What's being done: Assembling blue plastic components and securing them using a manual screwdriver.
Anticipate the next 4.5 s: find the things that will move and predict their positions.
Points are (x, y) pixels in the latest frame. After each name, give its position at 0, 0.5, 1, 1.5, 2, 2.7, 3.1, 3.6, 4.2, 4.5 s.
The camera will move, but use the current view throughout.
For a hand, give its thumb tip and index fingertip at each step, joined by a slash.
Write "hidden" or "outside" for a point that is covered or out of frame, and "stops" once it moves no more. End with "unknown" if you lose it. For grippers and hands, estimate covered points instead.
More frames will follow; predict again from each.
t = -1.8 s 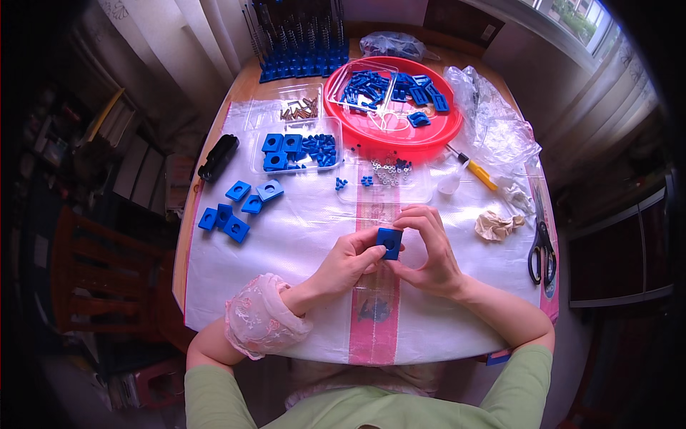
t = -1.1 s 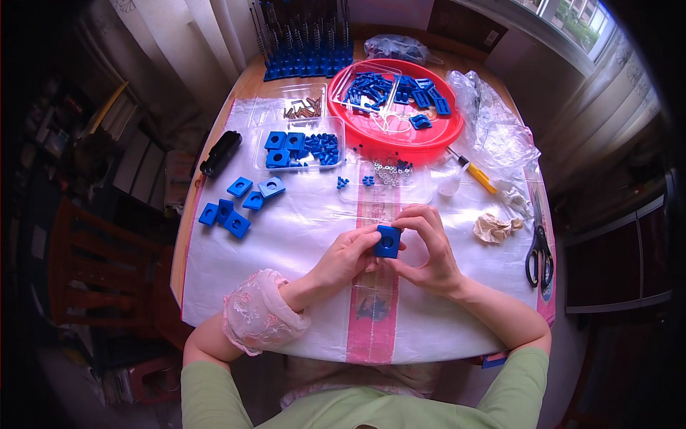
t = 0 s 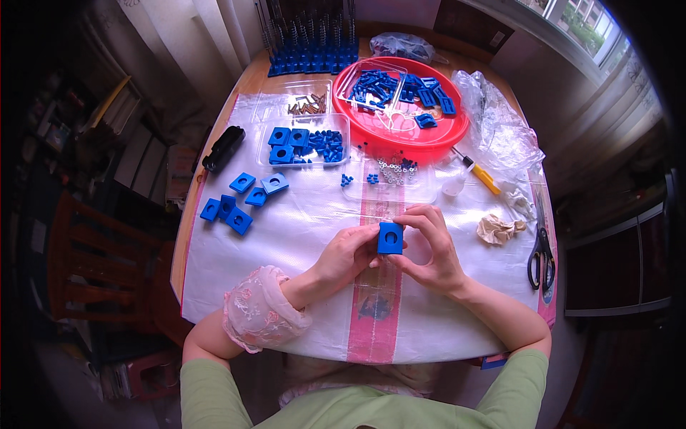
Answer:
left hand: (375, 224)/(399, 231) (375, 223)/(399, 232) (374, 225)/(398, 233) (383, 235)/(399, 232) (384, 239)/(401, 237) (382, 235)/(400, 237) (381, 233)/(399, 233) (388, 242)/(404, 233) (389, 250)/(402, 222) (389, 247)/(403, 228)
right hand: (393, 255)/(398, 222) (393, 256)/(397, 221) (394, 256)/(397, 224) (395, 256)/(397, 219) (395, 257)/(398, 224) (395, 259)/(403, 230) (396, 261)/(399, 229) (396, 256)/(408, 227) (403, 242)/(411, 234) (404, 245)/(411, 238)

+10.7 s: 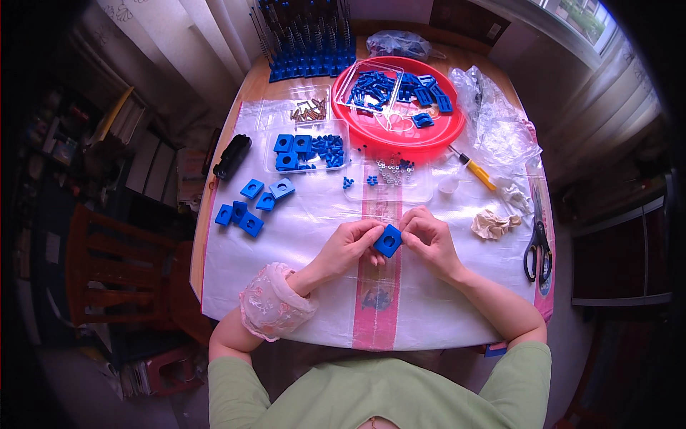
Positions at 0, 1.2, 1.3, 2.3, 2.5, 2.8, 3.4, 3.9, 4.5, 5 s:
blue square plastic block with round hole: (388, 241) (390, 246) (390, 246) (393, 241) (393, 238) (392, 233) (393, 236) (392, 237) (388, 228) (392, 221)
left hand: (379, 229)/(392, 230) (383, 237)/(393, 236) (383, 237)/(393, 236) (386, 238)/(393, 228) (384, 238)/(388, 224) (383, 236)/(385, 221) (381, 233)/(392, 223) (384, 233)/(395, 224) (378, 225)/(389, 222) (379, 230)/(391, 212)

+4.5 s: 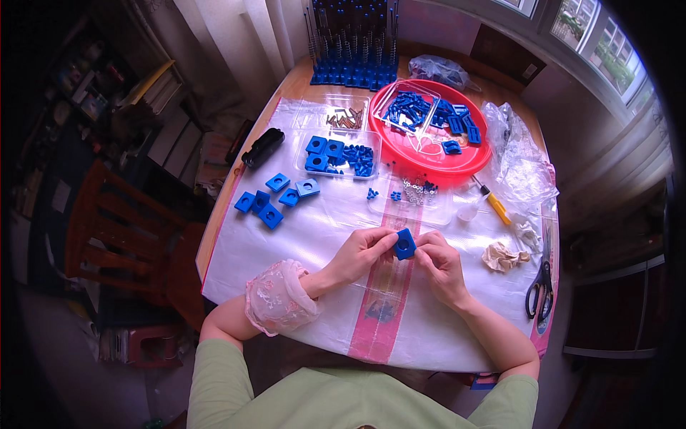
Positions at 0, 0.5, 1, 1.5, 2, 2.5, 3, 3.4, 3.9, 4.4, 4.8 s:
blue square plastic block with round hole: (404, 245) (409, 239) (409, 243) (343, 208) (339, 214) stops
blue square plastic block with round hole: (308, 188) (308, 188) (308, 188) (308, 188) (308, 188) (309, 187) (308, 193) (313, 186) (312, 165) (318, 194) (324, 206)
left hand: (396, 239)/(405, 239) (395, 245)/(409, 229) (400, 247)/(412, 224) (343, 213)/(340, 192) (300, 184)/(295, 168) (307, 196)/(305, 181) (315, 189)/(304, 190) (310, 172)/(313, 186) (294, 153)/(310, 162) (318, 192)/(317, 185) (319, 207)/(315, 194)

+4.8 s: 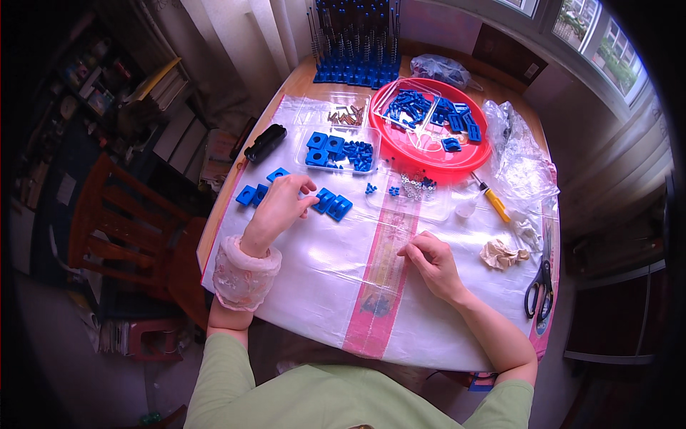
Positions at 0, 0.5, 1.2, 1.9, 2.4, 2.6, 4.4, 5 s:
blue square plastic block with round hole: (288, 191) (288, 191) (290, 192) (306, 179) (305, 195) (312, 201) (322, 200) (322, 200)
blue square plastic block with round hole: (278, 175) (278, 175) (278, 175) (278, 175) (278, 175) (278, 175) (288, 180) (306, 192)
left hand: (317, 201)/(314, 189) (326, 220)/(339, 195) (285, 206)/(294, 185) (303, 175)/(308, 170) (307, 185)/(301, 187) (311, 196)/(301, 197) (286, 171)/(283, 169) (299, 188)/(291, 186)

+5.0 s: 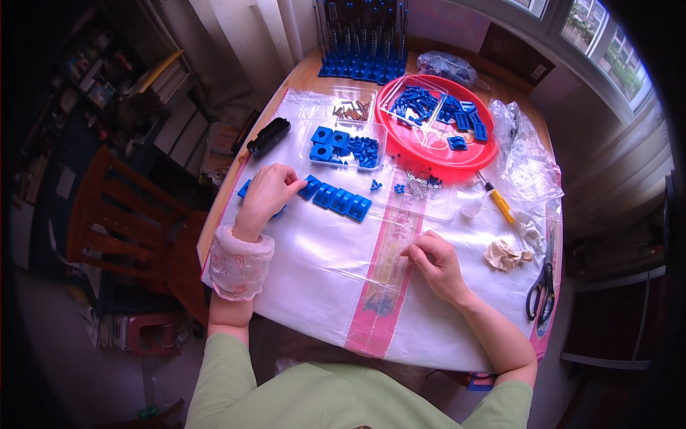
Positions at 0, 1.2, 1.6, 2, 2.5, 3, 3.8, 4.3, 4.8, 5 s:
blue square plastic block with round hole: hidden (269, 181) (284, 172) (288, 175) (290, 178) (288, 176) (295, 180) stops
blue square plastic block with round hole: (278, 210) (278, 210) (278, 210) (278, 210) (278, 210) (278, 210) (278, 210) (284, 200) (285, 201) (267, 198)
left hand: (303, 183)/(295, 181) (276, 181)/(265, 169) (286, 171)/(281, 161) (288, 183)/(281, 170) (284, 173)/(281, 167) (282, 178)/(288, 167) (260, 189)/(270, 174) (282, 216)/(288, 198) (292, 215)/(290, 192) (275, 208)/(269, 190)

